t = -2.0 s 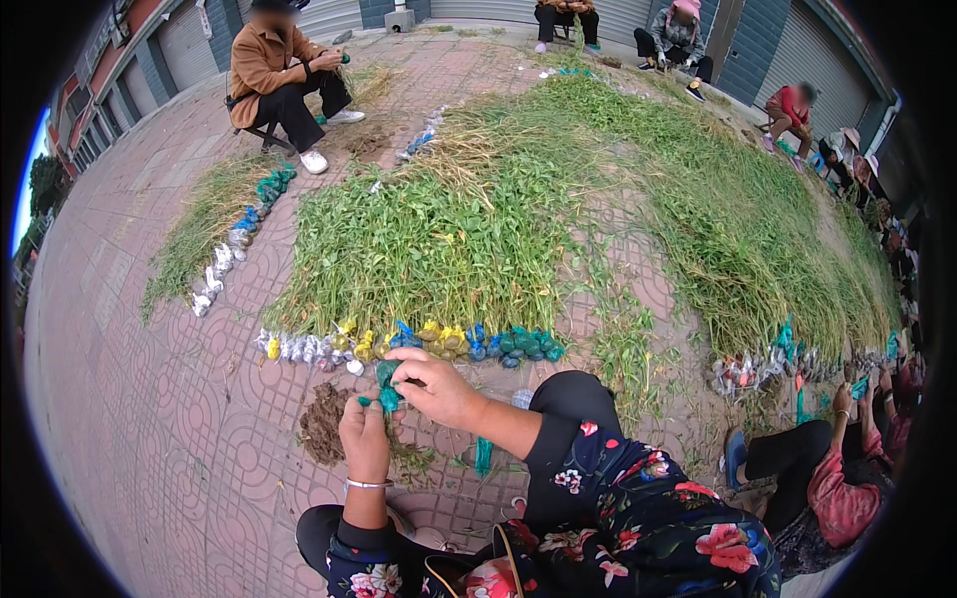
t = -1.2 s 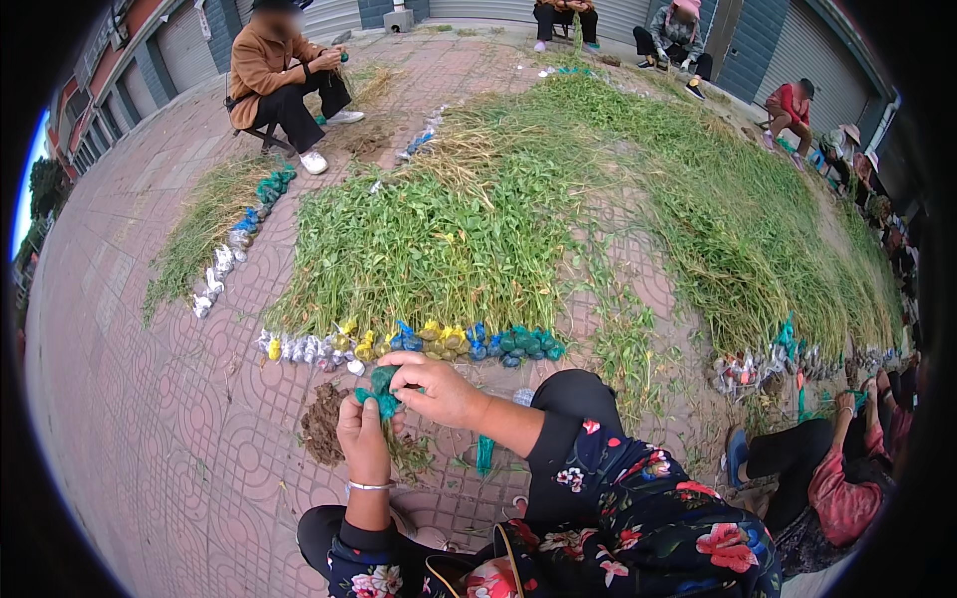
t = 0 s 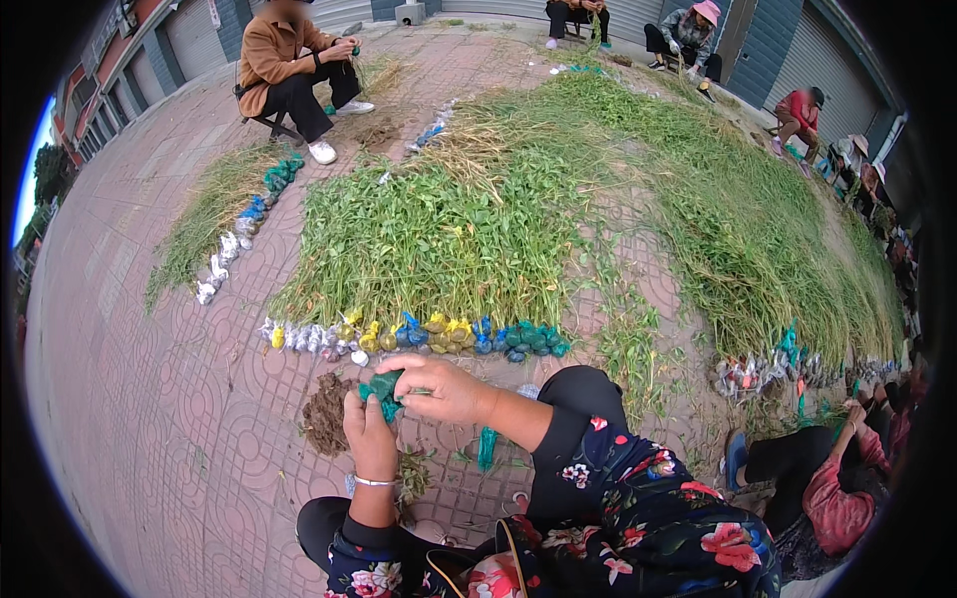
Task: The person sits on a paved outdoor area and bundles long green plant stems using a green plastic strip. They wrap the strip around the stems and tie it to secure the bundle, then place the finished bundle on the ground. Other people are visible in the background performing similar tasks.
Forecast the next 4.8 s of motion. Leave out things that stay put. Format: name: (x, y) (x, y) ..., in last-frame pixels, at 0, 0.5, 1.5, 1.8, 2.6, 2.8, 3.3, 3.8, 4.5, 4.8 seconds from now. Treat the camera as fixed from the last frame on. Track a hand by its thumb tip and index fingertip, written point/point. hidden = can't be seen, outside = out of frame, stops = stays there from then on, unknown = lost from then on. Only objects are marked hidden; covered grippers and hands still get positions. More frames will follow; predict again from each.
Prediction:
plant stem bundle with green plastic-wrapped root ball: (384, 392) (391, 374) (385, 374) (387, 374) (396, 376) stops
left hand: (370, 395)/(376, 393) (380, 384)/(385, 386) (377, 384)/(380, 386) (379, 388)/(379, 389) (395, 394)/(387, 390) (392, 393)/(385, 387) (397, 394)/(392, 385) (400, 394)/(393, 389) (399, 395)/(395, 381) (391, 392)/(390, 387)
right hand: (409, 399)/(407, 396) (419, 378)/(410, 366) (404, 378)/(405, 374) (405, 379)/(404, 378) (407, 388)/(405, 388) (408, 387)/(409, 389) (411, 384)/(409, 382) (410, 385)/(412, 381) (410, 387)/(415, 382) (409, 390)/(406, 380)

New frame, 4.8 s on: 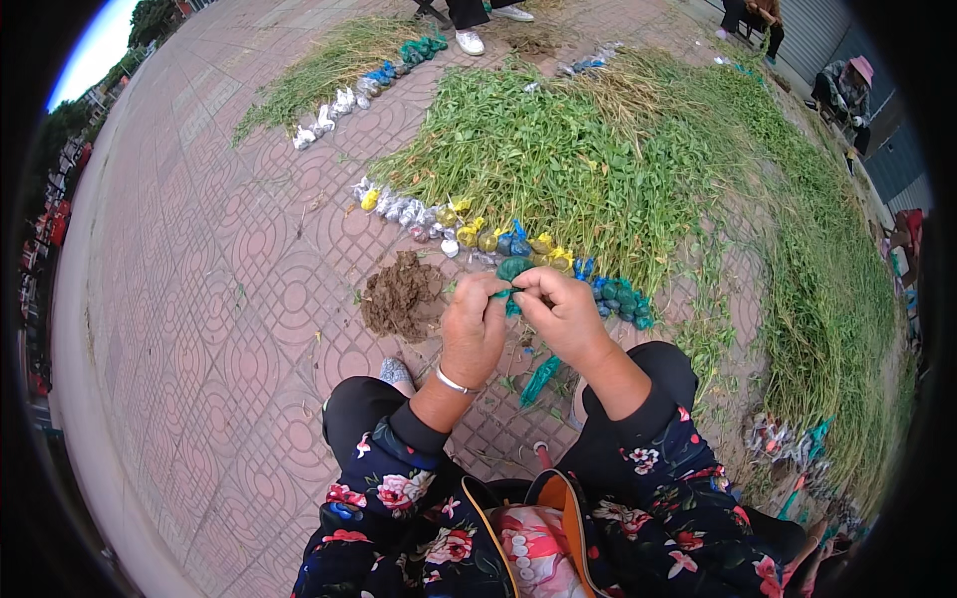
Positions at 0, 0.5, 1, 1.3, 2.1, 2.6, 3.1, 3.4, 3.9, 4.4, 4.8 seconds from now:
left hand: (499, 293)/(502, 287) (497, 297)/(507, 288) (506, 296)/(510, 283) (507, 300)/(514, 274) (511, 299)/(508, 293) (515, 304)/(512, 297) (513, 308)/(517, 285) (512, 307)/(513, 296) (506, 302)/(501, 302) stops

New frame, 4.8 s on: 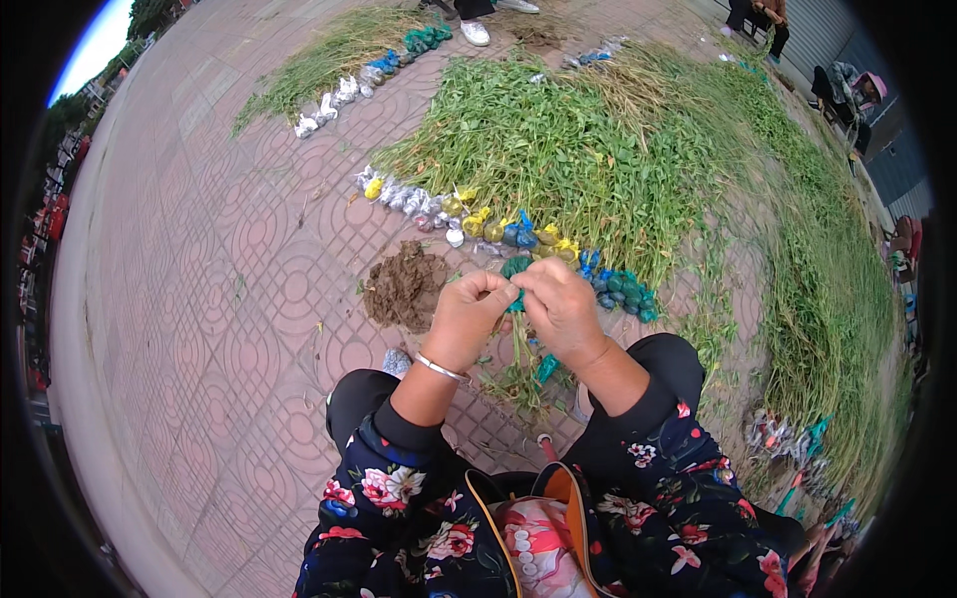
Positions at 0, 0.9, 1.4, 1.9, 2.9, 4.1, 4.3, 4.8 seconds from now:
right hand: (527, 292)/(521, 279) (532, 292)/(543, 284) (528, 295)/(533, 284) (535, 297)/(542, 291) (533, 295)/(539, 290) stops

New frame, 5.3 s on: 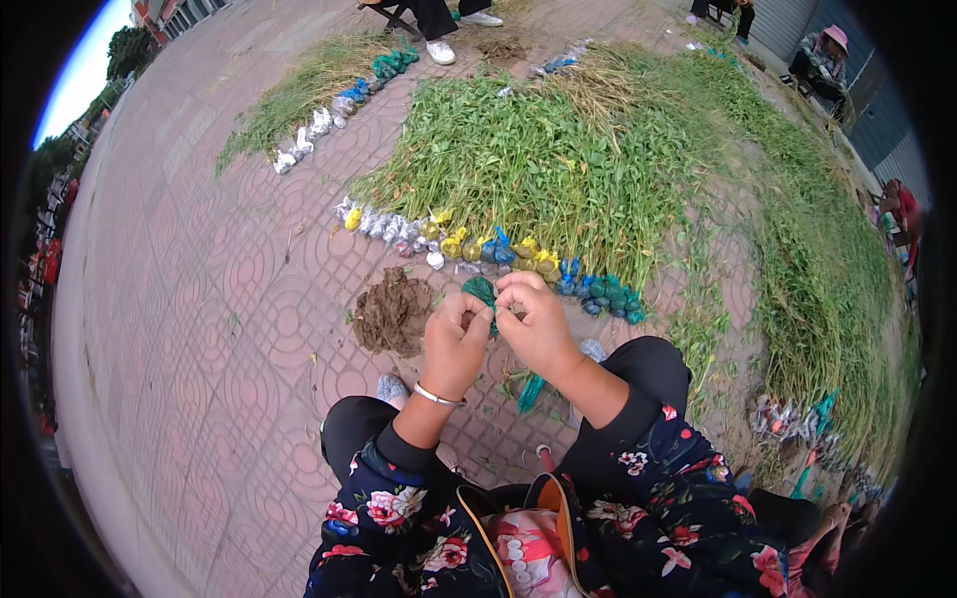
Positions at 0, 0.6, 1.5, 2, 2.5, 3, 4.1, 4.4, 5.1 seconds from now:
right hand: (500, 308)/(504, 305) (504, 308)/(506, 304) (501, 313)/(504, 308) (500, 314)/(504, 310) (503, 316)/(508, 312) (510, 313)/(510, 310) (498, 311)/(503, 308) (509, 302)/(510, 304) (503, 289)/(507, 293)

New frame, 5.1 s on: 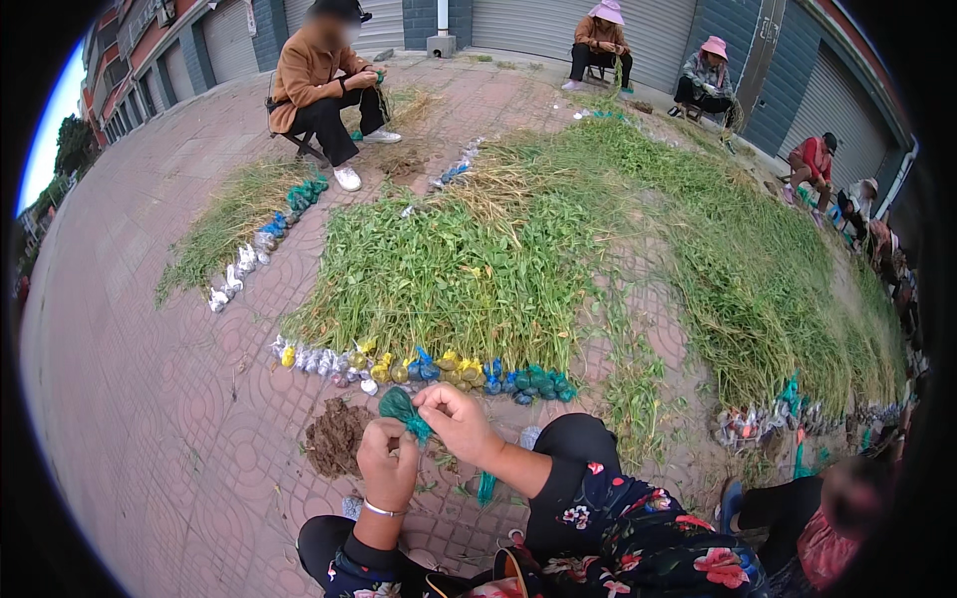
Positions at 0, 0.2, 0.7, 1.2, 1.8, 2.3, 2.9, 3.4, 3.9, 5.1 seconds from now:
left hand: (404, 437)/(399, 437) (406, 435)/(398, 432) (404, 431)/(396, 432) (404, 432)/(402, 439) (402, 431)/(406, 443) (398, 435)/(402, 447) (391, 430)/(396, 444) (398, 420)/(414, 422) stops

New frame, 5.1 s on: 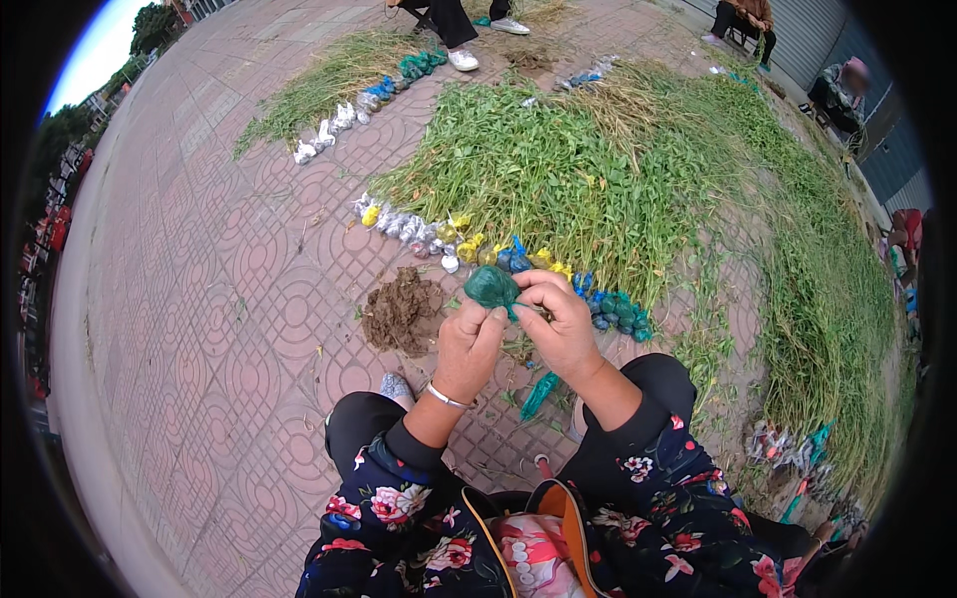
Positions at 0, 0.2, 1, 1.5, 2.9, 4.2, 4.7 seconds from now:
plant stem bundle with green plastic-wrapped root ball: (493, 290) (495, 292) (507, 301) (493, 297) (470, 276) (476, 309) (479, 315)
left hand: (495, 314)/(502, 311) (499, 320)/(505, 318) (507, 330)/(509, 325) (493, 323)/(483, 335) (474, 285)/(495, 285) (476, 310)/(476, 283) (486, 330)/(488, 329)
right hand: (518, 313)/(523, 304) (521, 313)/(526, 308) (536, 304)/(538, 307) (522, 301)/(523, 304) (501, 292)/(507, 297) (475, 316)/(479, 291) (488, 310)/(487, 303)

